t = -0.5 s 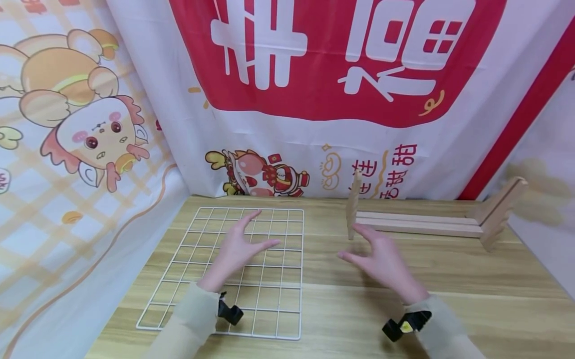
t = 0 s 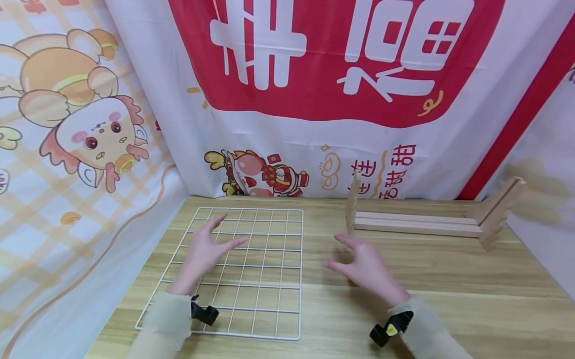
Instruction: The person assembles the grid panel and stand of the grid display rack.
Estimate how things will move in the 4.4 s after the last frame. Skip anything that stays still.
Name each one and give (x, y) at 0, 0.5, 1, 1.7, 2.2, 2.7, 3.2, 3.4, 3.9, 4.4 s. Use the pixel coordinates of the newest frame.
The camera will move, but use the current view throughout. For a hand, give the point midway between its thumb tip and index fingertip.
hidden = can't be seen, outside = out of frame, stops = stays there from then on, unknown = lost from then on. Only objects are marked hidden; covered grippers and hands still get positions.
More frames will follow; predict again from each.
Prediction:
white wire grid panel: (235, 261) (235, 261) (235, 261) (236, 261) (241, 261) (251, 262) (252, 260) (253, 260) (255, 258) (256, 253)
left hand: (232, 224) (201, 228) (187, 233) (183, 240) (182, 241) (187, 243) stops
right hand: (325, 248) (310, 258) (299, 263) (295, 268) (299, 268) (314, 258) (317, 255) stops

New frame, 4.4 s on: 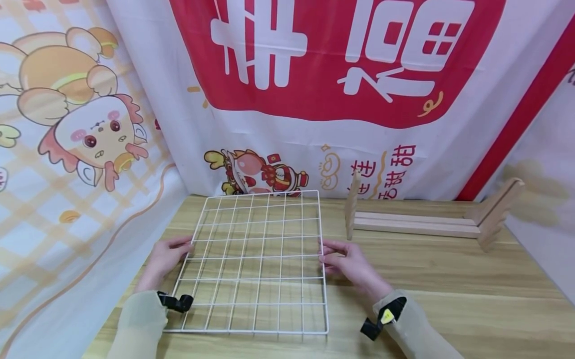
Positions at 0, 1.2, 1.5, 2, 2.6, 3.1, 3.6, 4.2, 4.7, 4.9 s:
white wire grid panel: (255, 253) (258, 234) (258, 226) (257, 220) stops
left hand: (189, 241) (183, 217) (181, 211) (176, 205) (172, 201) (169, 201) (167, 200) (192, 195) (207, 187) (209, 186)
right hand: (316, 250) (325, 234) (328, 229) stops

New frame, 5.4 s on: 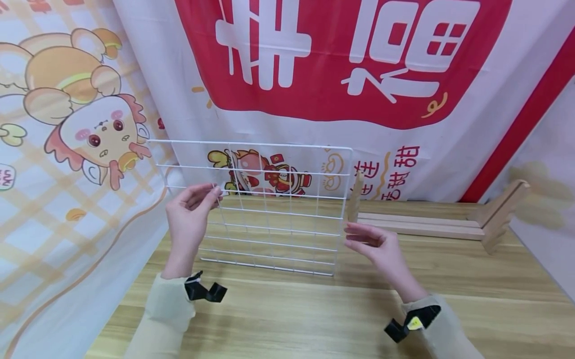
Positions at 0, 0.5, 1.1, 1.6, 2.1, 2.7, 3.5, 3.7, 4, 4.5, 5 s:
wooden rack stand: (422, 226) (422, 226) (422, 226) (422, 226) (422, 226) (422, 226) (422, 226) (421, 225) (414, 226) (407, 228) (404, 231)
right hand: (344, 232) (384, 234) (429, 239) (461, 238) (487, 229) (509, 212) (509, 199) (507, 200) (504, 202) (488, 198) (488, 205)

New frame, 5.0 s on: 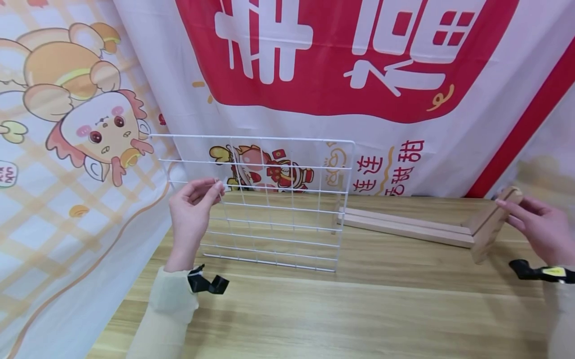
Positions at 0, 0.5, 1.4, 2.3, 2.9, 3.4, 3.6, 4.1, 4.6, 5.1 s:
white wire grid panel: (260, 212) (259, 212) (259, 211) (259, 213) (258, 214) (258, 213) (258, 213) (258, 213) (259, 214) (276, 220)
wooden rack stand: (407, 227) (400, 228) (386, 230) (367, 234) (356, 236) (345, 237) (342, 237) (336, 237) (328, 238) (326, 239)

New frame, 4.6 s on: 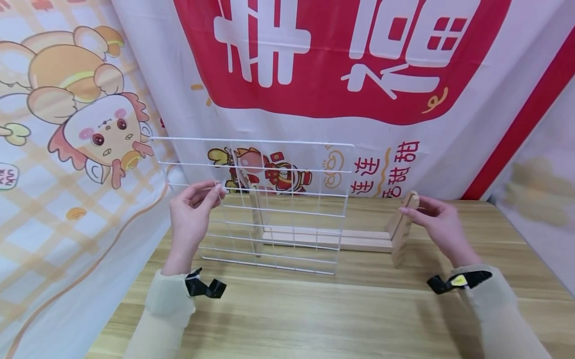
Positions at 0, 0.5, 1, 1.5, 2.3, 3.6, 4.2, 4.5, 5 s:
white wire grid panel: (259, 215) (276, 221) (290, 227) (296, 227) (303, 212) (335, 150) (339, 134) (344, 119) (349, 104)
left hand: (215, 184) (231, 189) (244, 194) (251, 195) (262, 179) (290, 107) (292, 89) (294, 75) (299, 59)
right hand: (403, 202) (401, 204) (402, 204) (398, 210) (396, 218) (400, 223) (399, 224) (397, 223) (397, 218)

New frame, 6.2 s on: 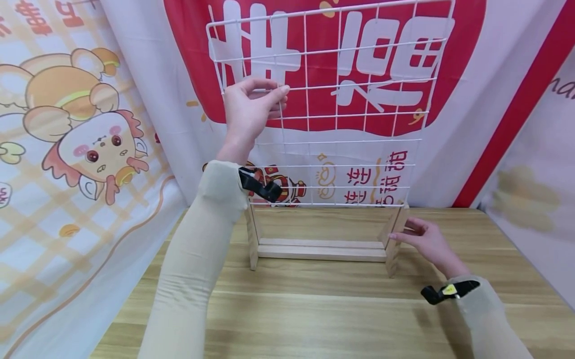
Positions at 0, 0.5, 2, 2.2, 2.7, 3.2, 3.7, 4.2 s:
white wire grid panel: (327, 124) (326, 123) (328, 144) (329, 149) (327, 158) (325, 161) (326, 167) (326, 176)
left hand: (279, 84) (279, 86) (285, 109) (286, 114) (285, 123) (283, 128) (285, 135) (286, 144)

